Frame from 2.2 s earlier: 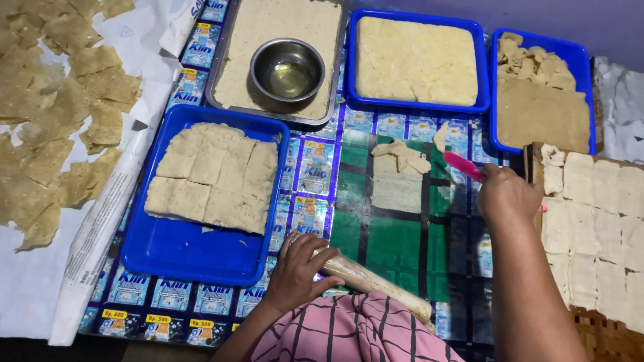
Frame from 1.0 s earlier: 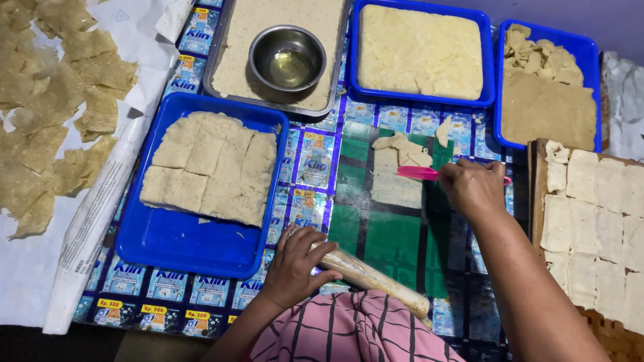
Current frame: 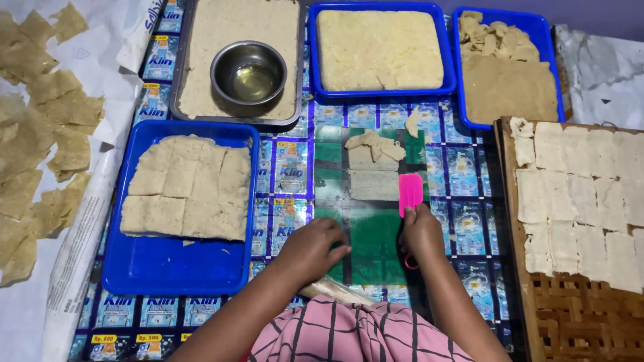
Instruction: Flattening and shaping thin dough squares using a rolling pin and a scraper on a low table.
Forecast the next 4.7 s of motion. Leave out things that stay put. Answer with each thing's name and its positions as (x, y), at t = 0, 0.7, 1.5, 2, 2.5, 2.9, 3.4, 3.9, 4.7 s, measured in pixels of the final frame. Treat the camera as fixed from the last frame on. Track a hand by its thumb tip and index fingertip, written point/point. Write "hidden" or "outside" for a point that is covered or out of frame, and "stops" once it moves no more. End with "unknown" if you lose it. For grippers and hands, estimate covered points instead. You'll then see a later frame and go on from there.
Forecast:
pink plastic spatula: (411, 204) (380, 196) (399, 205) (374, 195) (384, 204) (376, 200) (379, 202) (389, 204) (389, 204)
thin dough square: (373, 185) (379, 182) (385, 186) (369, 182) (365, 184) (352, 183) (328, 185) (390, 210) (562, 304)
left hand: (346, 251)/(340, 248) (367, 163)/(371, 177) (371, 170)/(376, 180) (358, 160)/(360, 177) (361, 177)/(357, 174) (339, 177)/(336, 174) (322, 179)/(320, 174) (371, 199)/(370, 191) (425, 273)/(419, 249)
right hand: (406, 211)/(408, 222) (382, 216)/(388, 207) (397, 211)/(392, 218) (380, 225)/(384, 213) (378, 209)/(379, 217) (369, 207)/(369, 213) (379, 211)/(385, 215) (434, 200)/(415, 208) (597, 307)/(565, 297)

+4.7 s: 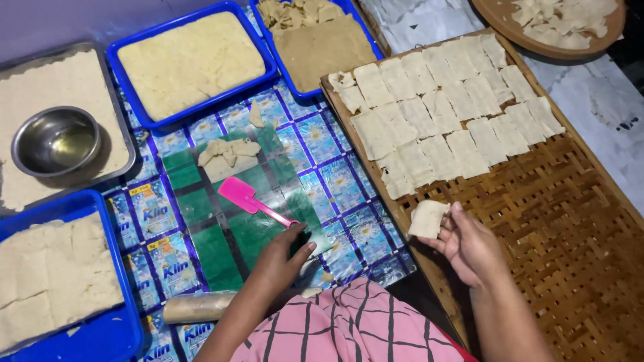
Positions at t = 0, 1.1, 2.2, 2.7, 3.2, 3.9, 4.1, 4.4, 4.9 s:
pink plastic spatula: (256, 204) (256, 204) (256, 204) (256, 204) (293, 196) (323, 188) stops
wooden rolling pin: (226, 305) (226, 305) (226, 305) (226, 305) (226, 305) (237, 275) (231, 209) (218, 131) (227, 140)
thin dough square: (428, 219) (425, 217) (396, 247) (396, 247) (396, 247) (396, 247) (396, 247) hidden hidden
left hand: (312, 248)/(306, 227) (295, 262)/(289, 243) unknown
right hand: (459, 207)/(439, 209) (461, 226)/(447, 230) unknown

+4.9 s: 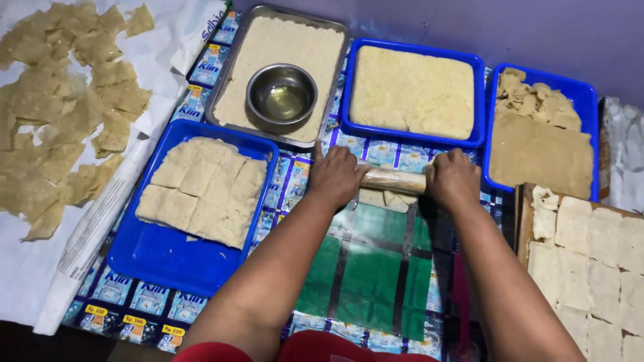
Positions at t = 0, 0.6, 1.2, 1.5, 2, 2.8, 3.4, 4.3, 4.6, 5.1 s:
pink plastic spatula: (462, 297) (462, 297) (468, 279) (461, 276) (445, 189) (452, 204) (473, 226) stops
wooden rolling pin: (390, 180) (382, 188) (374, 180) (371, 255) (363, 281) (371, 266) (378, 189) (378, 218) (383, 199) (374, 220)
left hand: (370, 168)/(352, 164) (365, 185)/(357, 162) (326, 205)/(328, 178) (316, 253)/(329, 230) (326, 278)/(330, 250) (327, 266)/(332, 238) (361, 196)/(359, 171) (354, 200)/(351, 175) (359, 166)/(356, 142) (349, 213)/(345, 184)
right hand: (429, 168)/(439, 169) (408, 185)/(424, 159) (470, 289)/(483, 287) (458, 297)/(476, 279) (451, 191)/(454, 193) (460, 223)/(456, 203) (418, 174)/(424, 161) (410, 216)/(426, 191) (415, 177)/(429, 155) (405, 221)/(419, 196)

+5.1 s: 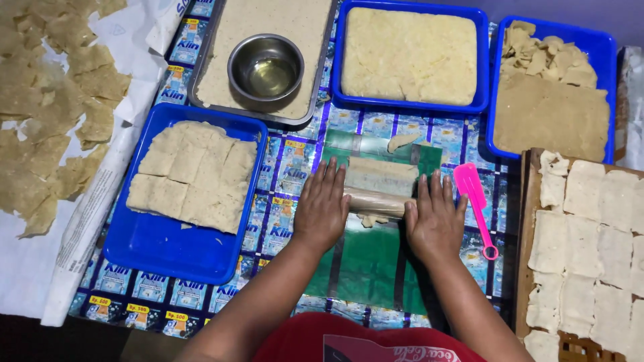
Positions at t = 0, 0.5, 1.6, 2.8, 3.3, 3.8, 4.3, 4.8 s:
wooden rolling pin: (375, 202) (376, 215) (375, 226) (397, 247) (413, 226) (372, 229) (353, 204) (371, 220)
left hand: (348, 197)/(343, 167) (348, 193)/(345, 168) (345, 229)/(353, 201) (391, 209)/(396, 178) (437, 180)/(435, 157) (341, 243)/(339, 215) (336, 194)/(322, 168) (340, 224)/(348, 200)
right hand: (407, 203)/(422, 176) (410, 198)/(419, 177) (402, 252)/(407, 218) (404, 280)/(425, 255) (419, 265)/(438, 237) (392, 237)/(395, 202) (367, 184)/(375, 150) (404, 240)/(402, 213)

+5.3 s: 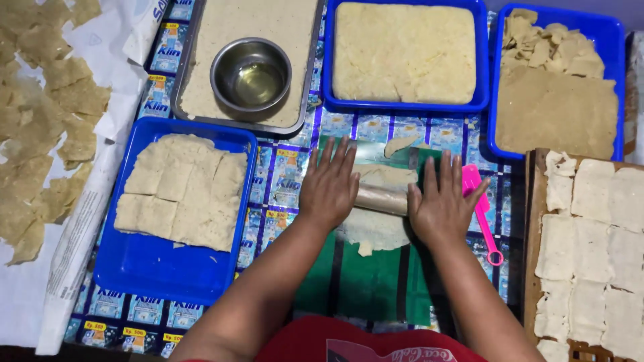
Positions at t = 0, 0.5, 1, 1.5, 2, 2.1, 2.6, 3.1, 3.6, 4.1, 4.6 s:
pink plastic spatula: (481, 212) (481, 212) (481, 212) (481, 212) (474, 181) (479, 190) (479, 226) (461, 219) (421, 212) (437, 216) (451, 252)
wooden rolling pin: (381, 199) (384, 204) (391, 171) (389, 229) (380, 258) (375, 272) (366, 292) (366, 291) (364, 295) (359, 297) (359, 299)
left hand: (359, 174)/(354, 146) (354, 203)/(348, 173) (368, 131)/(362, 98) (363, 241)/(345, 212) (346, 257)/(352, 237) (340, 268)/(349, 249) (344, 293)/(345, 265) (342, 291)/(343, 266) (341, 294)/(341, 266) (338, 297)/(338, 269) (337, 300)/(335, 272)
right hand: (411, 184)/(431, 159) (401, 223)/(431, 189) (420, 143)/(440, 114) (409, 261)/(418, 232) (476, 209)/(492, 194) (482, 215)/(494, 198) (501, 240)/(493, 236) (486, 231)/(477, 224) (441, 220)/(434, 214) (436, 229)/(448, 225) (451, 261)/(448, 262)

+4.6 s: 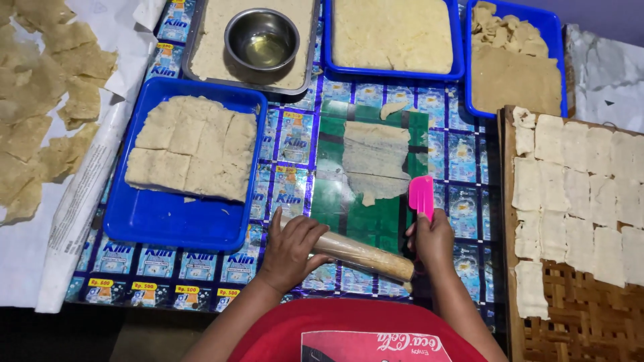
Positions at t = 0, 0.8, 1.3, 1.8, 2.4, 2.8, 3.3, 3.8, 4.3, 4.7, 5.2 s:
pink plastic spatula: (424, 206) (400, 209) (403, 210) (437, 191) (412, 150) (406, 175) (411, 174) (437, 180) (445, 169) (462, 159) (482, 167)
wooden rolling pin: (350, 251) (345, 262) (342, 262) (356, 225) (369, 172) (359, 185) (366, 185) (356, 223) (362, 210) (387, 177) (391, 168)
left hand: (329, 258)/(327, 228) (335, 265)/(328, 238) (335, 266)/(329, 239) (338, 235)/(331, 203) (352, 148)/(347, 131) (350, 185)/(348, 158) (358, 198)/(351, 164) (326, 229)/(336, 203) (336, 215)/(338, 192) (383, 175)/(377, 152) (389, 157)/(376, 137)
right hand: (424, 215)/(421, 217) (399, 213)/(396, 216) (394, 219)/(400, 224) (437, 207)/(440, 208) (410, 164)/(418, 159) (406, 185)/(412, 182) (410, 184)/(415, 180) (446, 187)/(447, 182) (446, 176)/(452, 174) (457, 164)/(458, 168) (478, 171)/(481, 168)

